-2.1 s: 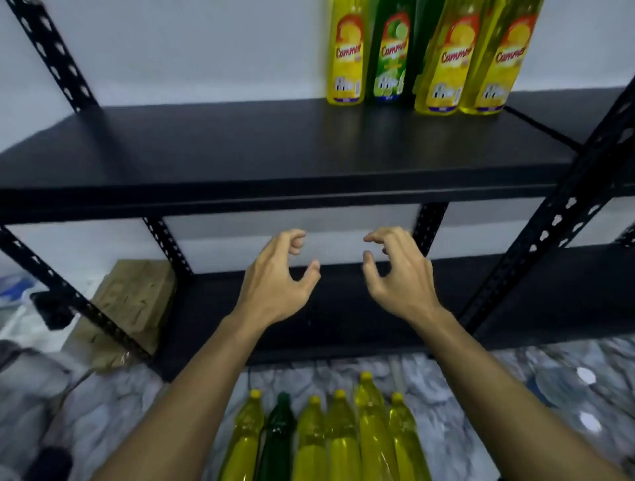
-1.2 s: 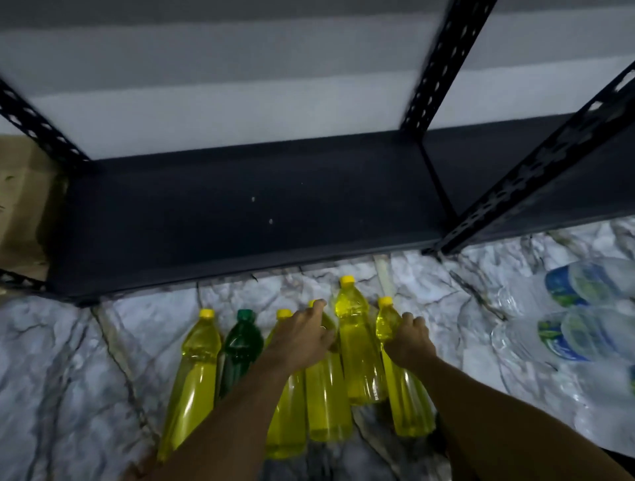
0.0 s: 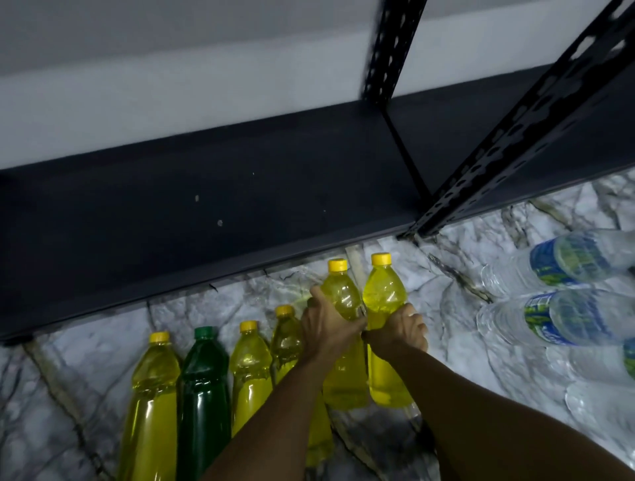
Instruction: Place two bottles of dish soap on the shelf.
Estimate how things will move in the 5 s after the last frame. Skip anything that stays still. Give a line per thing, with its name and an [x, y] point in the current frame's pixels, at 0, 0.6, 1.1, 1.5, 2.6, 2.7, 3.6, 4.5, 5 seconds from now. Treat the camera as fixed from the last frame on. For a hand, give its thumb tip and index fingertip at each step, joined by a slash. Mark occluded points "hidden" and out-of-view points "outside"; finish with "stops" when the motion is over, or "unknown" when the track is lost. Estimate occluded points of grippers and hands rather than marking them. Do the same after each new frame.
yellow dish soap bottle: [343, 335] [197, 242] hidden hidden hidden hidden hidden hidden hidden
yellow dish soap bottle: [387, 330] [381, 222] hidden hidden hidden hidden hidden hidden hidden
left hand: [368, 310]/[321, 291] [269, 228]/[148, 115] unknown
right hand: [359, 325]/[403, 311] [306, 242]/[383, 186] unknown

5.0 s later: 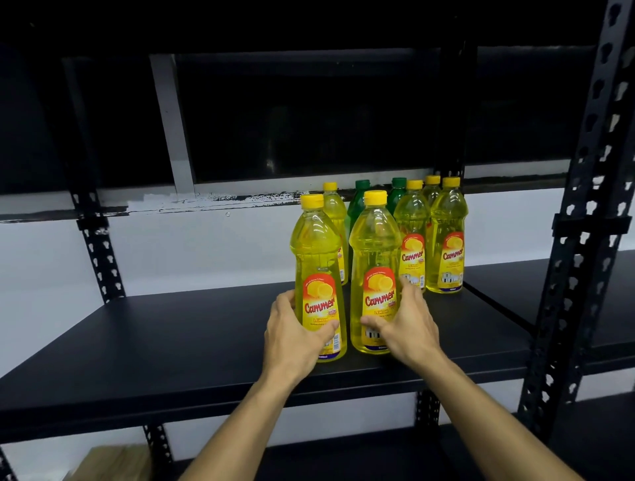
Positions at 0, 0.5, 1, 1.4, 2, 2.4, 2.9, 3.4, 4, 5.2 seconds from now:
yellow dish soap bottle: [319, 280] [323, 274] [337, 250] [337, 244] [336, 242] [337, 243] [342, 239] stops
yellow dish soap bottle: [376, 275] [374, 269] [378, 250] [376, 245] [373, 242] [373, 243] [375, 200] stops
left hand: [338, 321]/[299, 290] [340, 326]/[305, 294] [353, 291]/[324, 273] [351, 283]/[323, 266] [351, 280]/[324, 264] [345, 288]/[315, 266] [331, 325]/[314, 298] [302, 449]/[288, 415] outside outside
right hand: [359, 314]/[400, 271] [361, 323]/[401, 278] [372, 290]/[402, 262] [371, 284]/[399, 255] [372, 281]/[396, 254] [370, 288]/[395, 259] [349, 316]/[363, 289] [355, 429]/[355, 399] outside outside

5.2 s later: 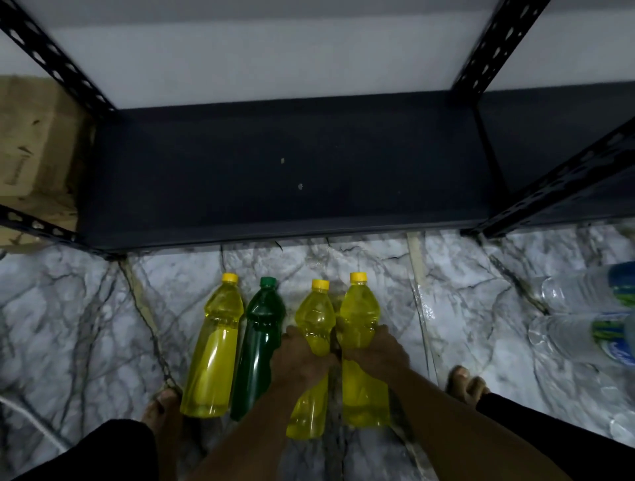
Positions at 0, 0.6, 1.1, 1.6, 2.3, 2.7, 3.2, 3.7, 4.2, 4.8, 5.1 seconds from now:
yellow dish soap bottle: [312, 359] [291, 305] hidden hidden hidden hidden hidden hidden hidden hidden hidden
yellow dish soap bottle: [362, 350] [522, 291] hidden hidden hidden hidden hidden hidden hidden hidden hidden
left hand: [338, 354]/[298, 332] [338, 254]/[264, 208] unknown
right hand: [332, 352]/[363, 334] [372, 261]/[429, 218] unknown

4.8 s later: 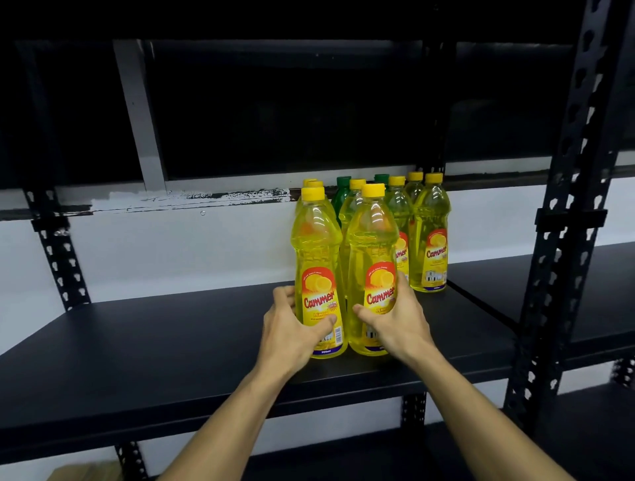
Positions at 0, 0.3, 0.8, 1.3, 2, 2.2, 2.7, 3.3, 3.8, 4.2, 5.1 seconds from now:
yellow dish soap bottle: [319, 274] [357, 261] [397, 248] [400, 245] [402, 246] [403, 245] [402, 245] [409, 245] stops
yellow dish soap bottle: [373, 271] [408, 261] [444, 246] [445, 243] [447, 243] [446, 242] [446, 241] [451, 243] stops
left hand: [336, 315]/[302, 288] [374, 301]/[336, 270] [415, 283]/[375, 257] [418, 279]/[381, 255] [421, 280]/[384, 254] [422, 279]/[383, 254] [422, 280]/[374, 259] [337, 344]/[312, 309] outside/[247, 478] outside outside
right hand: [350, 304]/[389, 269] [389, 290]/[426, 258] [429, 276]/[449, 251] [430, 270]/[448, 247] [431, 269]/[450, 248] [431, 270]/[451, 247] [429, 270]/[482, 245] [355, 335]/[367, 298] outside outside outside

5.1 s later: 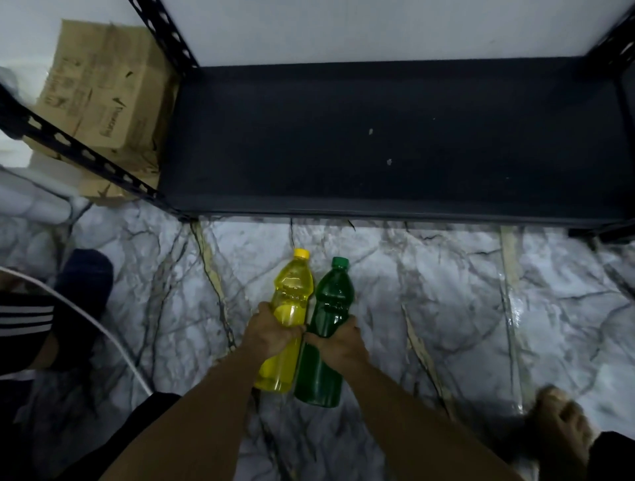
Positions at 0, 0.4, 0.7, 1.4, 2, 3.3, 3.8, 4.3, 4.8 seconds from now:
yellow dish soap bottle: [286, 320] [299, 314] [323, 290] hidden hidden hidden hidden hidden hidden
green dish soap bottle: [327, 332] [360, 338] [402, 314] hidden hidden hidden hidden hidden hidden
left hand: [306, 326]/[272, 308] [324, 319]/[275, 293] [351, 299]/[306, 277] outside unknown
right hand: [300, 335]/[340, 322] [335, 348]/[364, 332] [375, 322]/[404, 302] outside unknown

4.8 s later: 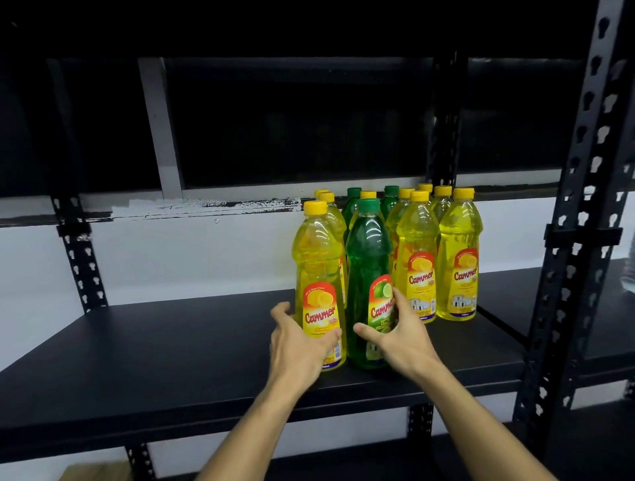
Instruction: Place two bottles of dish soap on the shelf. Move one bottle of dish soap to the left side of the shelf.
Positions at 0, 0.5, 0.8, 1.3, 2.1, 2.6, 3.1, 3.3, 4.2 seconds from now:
yellow dish soap bottle: [319, 287] [332, 271] [332, 267] [334, 265] [335, 264] [336, 264] [333, 263] [332, 264] [231, 279]
green dish soap bottle: [370, 284] [376, 269] [374, 265] [376, 262] stops
left hand: [338, 329]/[292, 304] [348, 307]/[314, 292] [348, 301]/[315, 287] [352, 298]/[319, 283] [352, 297]/[318, 284] [334, 303]/[298, 284] [196, 355]/[182, 336] [179, 358]/[162, 343] [181, 357]/[164, 343]
right hand: [352, 324]/[385, 285] [360, 300]/[397, 281] [359, 295]/[397, 272] [360, 291]/[403, 265] [360, 289]/[403, 261] [361, 289]/[405, 259] [314, 286]/[356, 253] [311, 280]/[360, 252] [212, 299]/[259, 262]

